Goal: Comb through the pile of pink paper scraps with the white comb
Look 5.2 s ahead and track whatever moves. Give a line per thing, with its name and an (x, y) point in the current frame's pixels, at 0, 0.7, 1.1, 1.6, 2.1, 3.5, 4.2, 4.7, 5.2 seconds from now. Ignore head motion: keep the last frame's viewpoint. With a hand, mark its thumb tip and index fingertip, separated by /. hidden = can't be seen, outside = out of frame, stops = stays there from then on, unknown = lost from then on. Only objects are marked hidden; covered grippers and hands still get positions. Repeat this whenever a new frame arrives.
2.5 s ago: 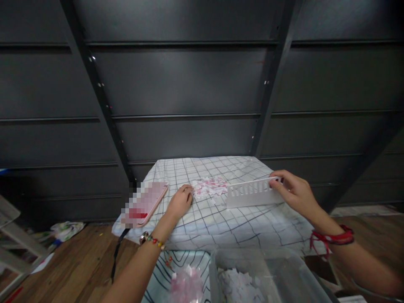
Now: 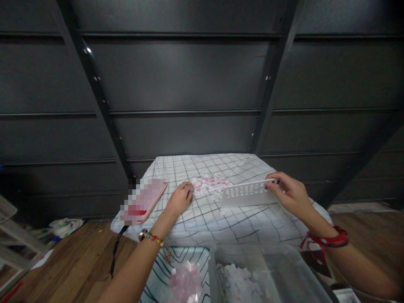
white slotted plastic comb: (249, 194) (247, 195) (246, 195) (246, 196) (250, 199) (256, 189) (252, 187) (242, 191) (249, 186)
left hand: (189, 192)/(196, 188) (190, 191)/(196, 188) (192, 192)/(199, 189) (206, 222)/(211, 204) (197, 215)/(207, 211) (200, 213)/(209, 211) (208, 212)/(217, 212) stops
right hand: (267, 183)/(265, 181) (264, 185)/(263, 183) (262, 184)/(261, 183) (264, 183)/(263, 182) (267, 185)/(267, 184) (273, 177)/(273, 176) (270, 178)/(267, 176) (259, 180)/(256, 179) (265, 176)/(263, 175)

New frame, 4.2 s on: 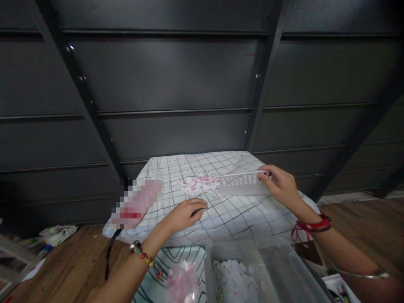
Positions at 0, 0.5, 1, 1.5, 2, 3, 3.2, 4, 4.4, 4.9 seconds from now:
white slotted plastic comb: (244, 183) (235, 188) (241, 183) (244, 183) (241, 183) (243, 184) (244, 183) (251, 193) (256, 196) (259, 198)
right hand: (260, 174)/(258, 173) (249, 177)/(247, 176) (255, 173)/(254, 172) (260, 172)/(257, 171) (258, 174)/(256, 172) (258, 173)/(256, 172) (260, 173)/(258, 172) (265, 178)/(265, 176) (270, 180)/(270, 179) (272, 182)/(273, 180)

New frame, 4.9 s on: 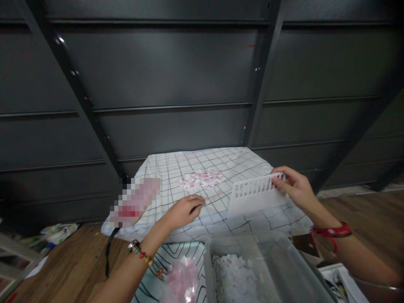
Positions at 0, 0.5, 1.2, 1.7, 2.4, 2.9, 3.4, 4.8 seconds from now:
white slotted plastic comb: (258, 194) (245, 188) (223, 203) (226, 205) (235, 172) (228, 158) (223, 165) (221, 168)
left hand: (200, 207)/(208, 206) (191, 199)/(199, 199) (176, 207)/(183, 201) (176, 207)/(183, 201) (186, 194)/(186, 181) (184, 194)/(184, 182) (182, 193)/(183, 184) (181, 194)/(184, 186)
right hand: (271, 178)/(272, 176) (261, 185)/(260, 183) (242, 199)/(240, 199) (247, 197)/(245, 197) (249, 165)/(248, 163) (241, 150)/(239, 150) (235, 156)/(234, 156) (234, 156)/(232, 156)

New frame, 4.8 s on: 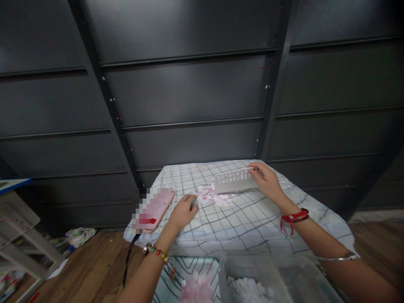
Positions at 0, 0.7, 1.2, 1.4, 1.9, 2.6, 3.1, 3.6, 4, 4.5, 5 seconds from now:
white slotted plastic comb: (235, 181) (227, 191) (225, 190) (225, 193) (230, 204) (229, 222) (231, 223) (236, 188) (236, 185) (249, 196) (252, 206)
right hand: (249, 170)/(246, 169) (239, 177)/(237, 178) (240, 178)/(236, 179) (240, 182)/(237, 184) (246, 191)/(244, 192) (248, 207)/(245, 209) (250, 209)/(248, 212) (252, 179)/(250, 178) (251, 176)/(249, 175) (265, 186)/(263, 186) (271, 197)/(270, 198)

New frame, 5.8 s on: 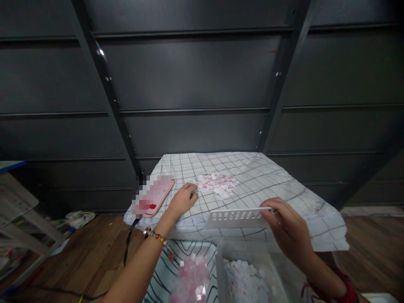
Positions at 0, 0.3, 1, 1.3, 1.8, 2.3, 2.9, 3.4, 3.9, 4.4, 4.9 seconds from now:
white slotted plastic comb: (240, 219) (251, 189) (241, 183) (246, 182) (233, 183) (230, 183) (228, 184) (233, 181) (240, 184) (242, 184) (239, 185)
right hand: (264, 210)/(261, 211) (274, 184)/(272, 183) (257, 176)/(254, 175) (262, 175)/(258, 174) (250, 176)/(246, 176) (247, 175)/(244, 175) (246, 176)/(241, 177) (250, 174)/(246, 175) (258, 176)/(254, 176) (259, 177)/(255, 177) (258, 180)/(253, 180)

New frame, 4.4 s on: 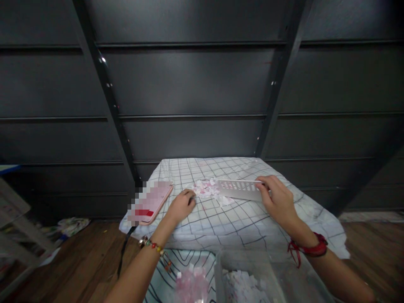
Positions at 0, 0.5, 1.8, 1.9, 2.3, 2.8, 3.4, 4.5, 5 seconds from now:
white slotted plastic comb: (241, 190) (237, 191) (222, 203) (222, 204) (228, 207) (231, 214) (231, 173) (229, 177) (236, 172)
right hand: (257, 184)/(254, 184) (257, 187)/(252, 187) (243, 199)/(237, 198) (242, 200)/(238, 201) (250, 202)/(246, 203) (256, 207)/(253, 209) (248, 168)/(246, 167) (244, 170)/(245, 170) (255, 167)/(253, 168)

